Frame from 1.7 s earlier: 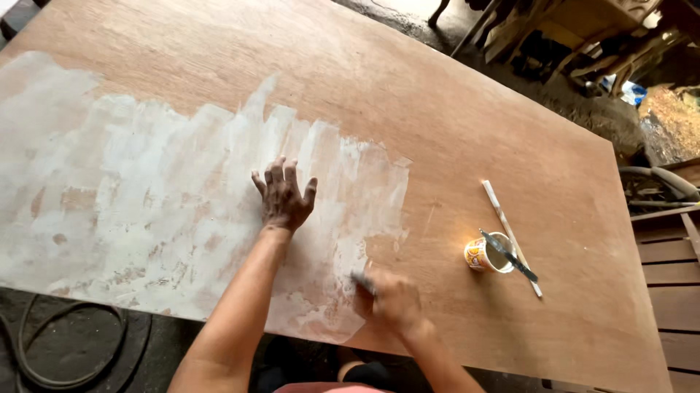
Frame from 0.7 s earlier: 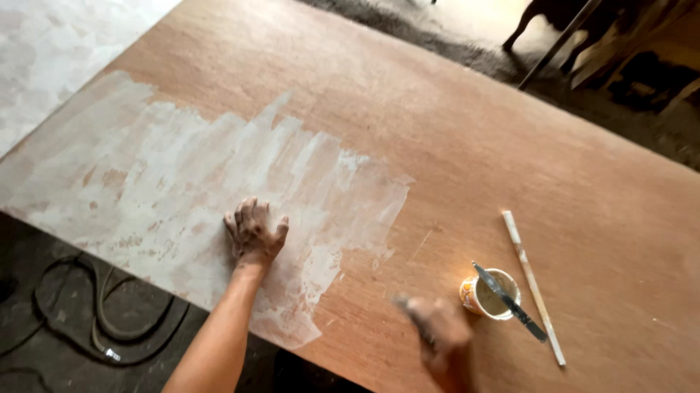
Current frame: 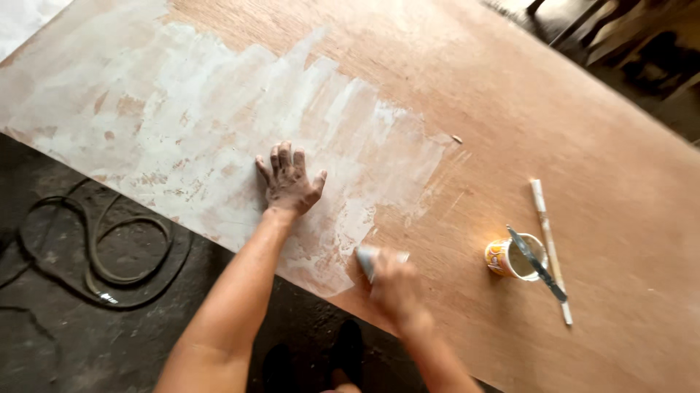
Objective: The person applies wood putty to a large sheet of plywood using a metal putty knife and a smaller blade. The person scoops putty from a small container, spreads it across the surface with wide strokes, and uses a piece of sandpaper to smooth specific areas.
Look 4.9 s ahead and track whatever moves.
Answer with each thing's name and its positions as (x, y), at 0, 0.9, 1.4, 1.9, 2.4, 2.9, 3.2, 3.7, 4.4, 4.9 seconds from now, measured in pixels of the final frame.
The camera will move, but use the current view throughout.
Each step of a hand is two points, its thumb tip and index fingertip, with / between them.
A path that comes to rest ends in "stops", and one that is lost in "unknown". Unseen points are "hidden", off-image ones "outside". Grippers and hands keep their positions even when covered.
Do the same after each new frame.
flat metal putty scraper: (377, 263) (395, 244) (358, 258) (356, 289) (347, 263) (381, 266) (393, 330) (362, 308) (369, 323) (416, 284)
left hand: (325, 180)/(299, 151) (322, 224)/(304, 160) (322, 219)/(304, 155) (324, 216)/(306, 153) (322, 217)/(304, 152) (323, 217)/(306, 153) (324, 217)/(307, 152) (324, 219)/(306, 153) (323, 222)/(305, 157) (321, 224)/(304, 158)
right hand: (383, 267)/(380, 258) (398, 247)/(396, 236) (359, 265)/(357, 253) (366, 299)/(353, 274) (359, 273)/(342, 260) (383, 278)/(372, 264) (401, 340)/(386, 318) (370, 325)/(357, 305) (387, 324)/(373, 305) (406, 290)/(410, 285)

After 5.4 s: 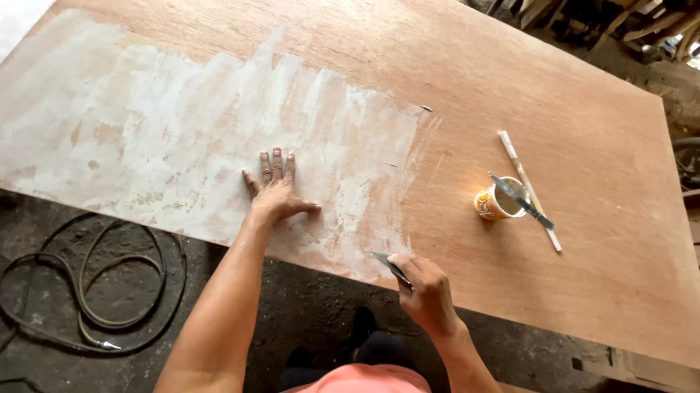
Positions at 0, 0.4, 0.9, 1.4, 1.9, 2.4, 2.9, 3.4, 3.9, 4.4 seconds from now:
flat metal putty scraper: (390, 267) (397, 167) (423, 93) (389, 209) (523, 299) (434, 312) (448, 309) (418, 304) (445, 267) (463, 254)
orange and white putty cup: (501, 200) (501, 200) (501, 200) (501, 200) (501, 200) (501, 200) (496, 204) (453, 252) (474, 250) (474, 250)
narrow knife blade: (522, 202) (522, 202) (522, 202) (522, 202) (522, 202) (522, 202) (507, 196) (475, 252) (475, 253) (511, 283)
left hand: (320, 209)/(288, 151) (318, 193)/(286, 154) (320, 192)/(289, 154) (312, 183)/(280, 148) (269, 317)/(250, 313) (410, 323)/(398, 299) (434, 313)/(433, 337) (412, 311)/(411, 305) (437, 273)/(441, 280) (454, 253)/(461, 256)
right hand: (400, 268)/(394, 255) (394, 174)/(396, 177) (422, 102)/(415, 110) (400, 207)/(393, 207) (530, 304)/(531, 295) (450, 313)/(443, 306) (502, 247)/(526, 198) (457, 270)/(465, 223) (495, 260)/(494, 254) (528, 295)/(521, 283)

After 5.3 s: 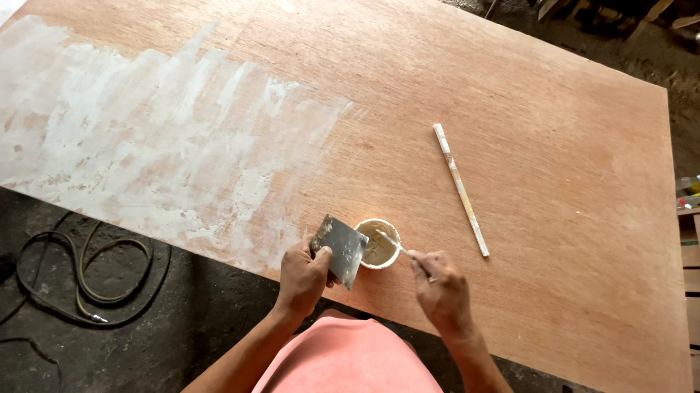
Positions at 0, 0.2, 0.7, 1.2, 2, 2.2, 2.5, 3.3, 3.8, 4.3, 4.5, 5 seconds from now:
flat metal putty scraper: (339, 250) (331, 239) (321, 228) (344, 221) (337, 220) (337, 219) (350, 226) (354, 223) (354, 226) (344, 225) (319, 223) (311, 231)
narrow knife blade: (407, 252) (416, 250) (417, 251) (401, 237) (412, 249) (418, 245) (411, 239) (410, 252) (386, 249) (394, 255) (396, 231) (376, 230)
left hand: (327, 247)/(336, 245) (321, 239)/(328, 242) (301, 221)/(311, 230) (322, 222)/(332, 220) (319, 220)/(328, 219) (321, 222)/(330, 220) (332, 225)/(342, 223) (334, 226)/(341, 223) (334, 228)/(341, 222) (323, 227)/(330, 223) (299, 226)/(305, 223) (286, 233)/(295, 231)
right hand: (411, 265)/(409, 256) (423, 264)/(422, 252) (413, 254)/(416, 250) (390, 247)/(399, 250) (411, 252)/(413, 249) (421, 250)/(421, 244) (423, 249)/(420, 241) (422, 269)/(415, 254) (388, 264)/(388, 248) (411, 263)/(406, 252) (409, 244)/(408, 234) (388, 239)/(384, 229)

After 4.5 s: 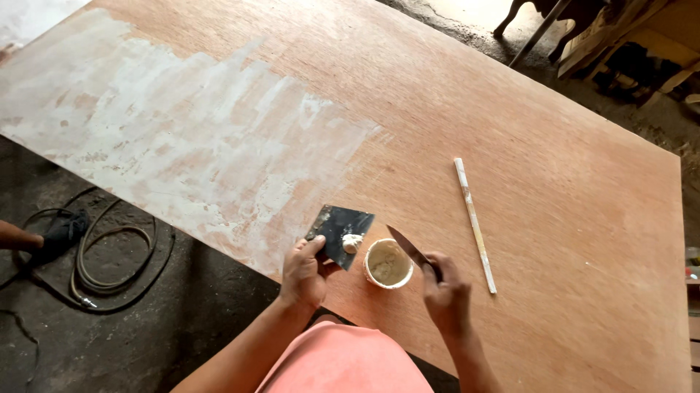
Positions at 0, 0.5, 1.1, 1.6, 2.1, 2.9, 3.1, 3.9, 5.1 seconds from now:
flat metal putty scraper: (340, 235) (334, 241) (457, 281) (472, 281) (407, 254) (376, 162) (352, 215) (405, 152) (363, 195)
orange and white putty cup: (388, 264) (388, 264) (388, 264) (380, 255) (286, 115) (277, 113) stops
narrow knife blade: (413, 252) (396, 249) (413, 276) (383, 245) (278, 106) (270, 102) stops
left hand: (321, 235)/(326, 233) (310, 239)/(319, 239) (407, 273)/(404, 234) (382, 264)/(393, 243) (289, 124)/(295, 102) (293, 191)/(267, 148) stops
right hand: (425, 266)/(424, 256) (405, 258)/(402, 248) (476, 278)/(470, 268) (488, 279)/(477, 267) (421, 255)/(418, 245) (376, 168)/(376, 157) (367, 197)/(364, 190) (404, 168)/(404, 165) (356, 202)/(361, 210)

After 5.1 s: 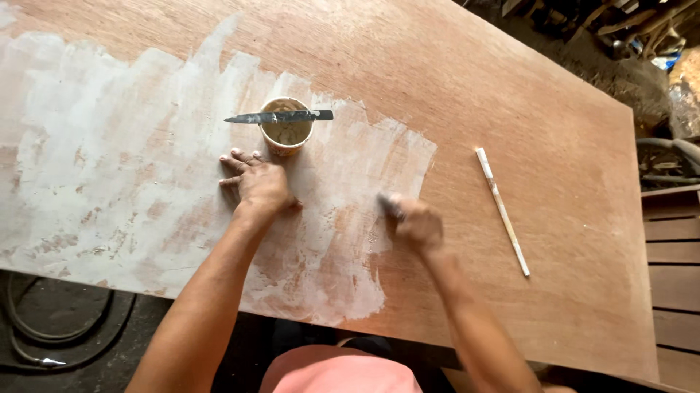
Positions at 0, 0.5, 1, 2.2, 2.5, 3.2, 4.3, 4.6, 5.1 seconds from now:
flat metal putty scraper: (390, 205) (400, 217) (416, 220) (406, 335) (391, 267) (414, 343) (361, 258) (392, 343) (356, 327)
left hand: (300, 204)/(251, 155) (291, 218)/(239, 163) (287, 252)/(228, 184) (287, 250)/(229, 185) (288, 254)/(232, 188) (290, 249)/(234, 184) (290, 254)/(234, 188) (287, 249)/(232, 180) (286, 252)/(228, 182)
right hand: (385, 216)/(389, 223) (406, 231)/(399, 219) (423, 221)/(417, 220) (421, 348)/(399, 325) (400, 272)/(387, 270) (416, 323)/(402, 319) (376, 259)/(360, 255) (409, 356)/(383, 342) (370, 339)/(345, 325)

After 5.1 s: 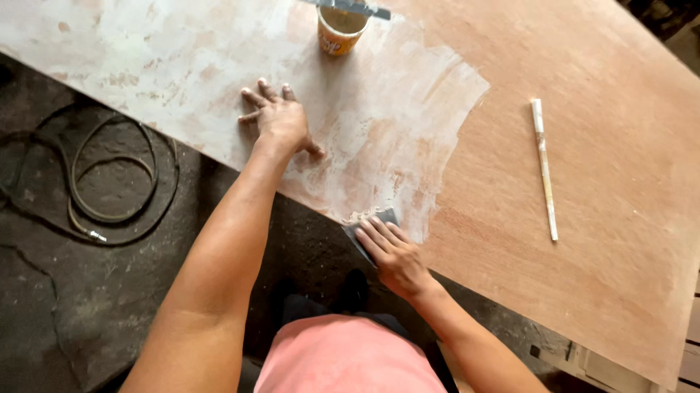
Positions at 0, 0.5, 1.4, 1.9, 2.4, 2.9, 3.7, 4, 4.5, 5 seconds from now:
flat metal putty scraper: (371, 235) (372, 231) (340, 212) (362, 239) (406, 227) (446, 272) (515, 278) (476, 255) (482, 265) (469, 314)
narrow knife blade: (349, 5) (349, 5) (349, 5) (349, 5) (349, 5) (349, 5) (349, 5) (349, 5) (349, 5) (336, 18)
left hand: (320, 156)/(282, 81) (320, 157)/(282, 82) (325, 157)/(288, 83) (324, 158)/(284, 86) (322, 162)/(286, 89) (323, 159)/(284, 86) (286, 299)/(280, 306) (311, 251)/(299, 266) (346, 135)/(333, 66) (340, 63)/(353, 8)
right hand: (381, 249)/(361, 229) (384, 245)/(365, 230) (351, 228)/(335, 213) (377, 235)/(358, 230) (417, 233)/(405, 217) (462, 276)/(444, 268) (512, 276)/(511, 266) (477, 259)/(473, 248) (478, 268)/(476, 258) (472, 320)/(482, 315)

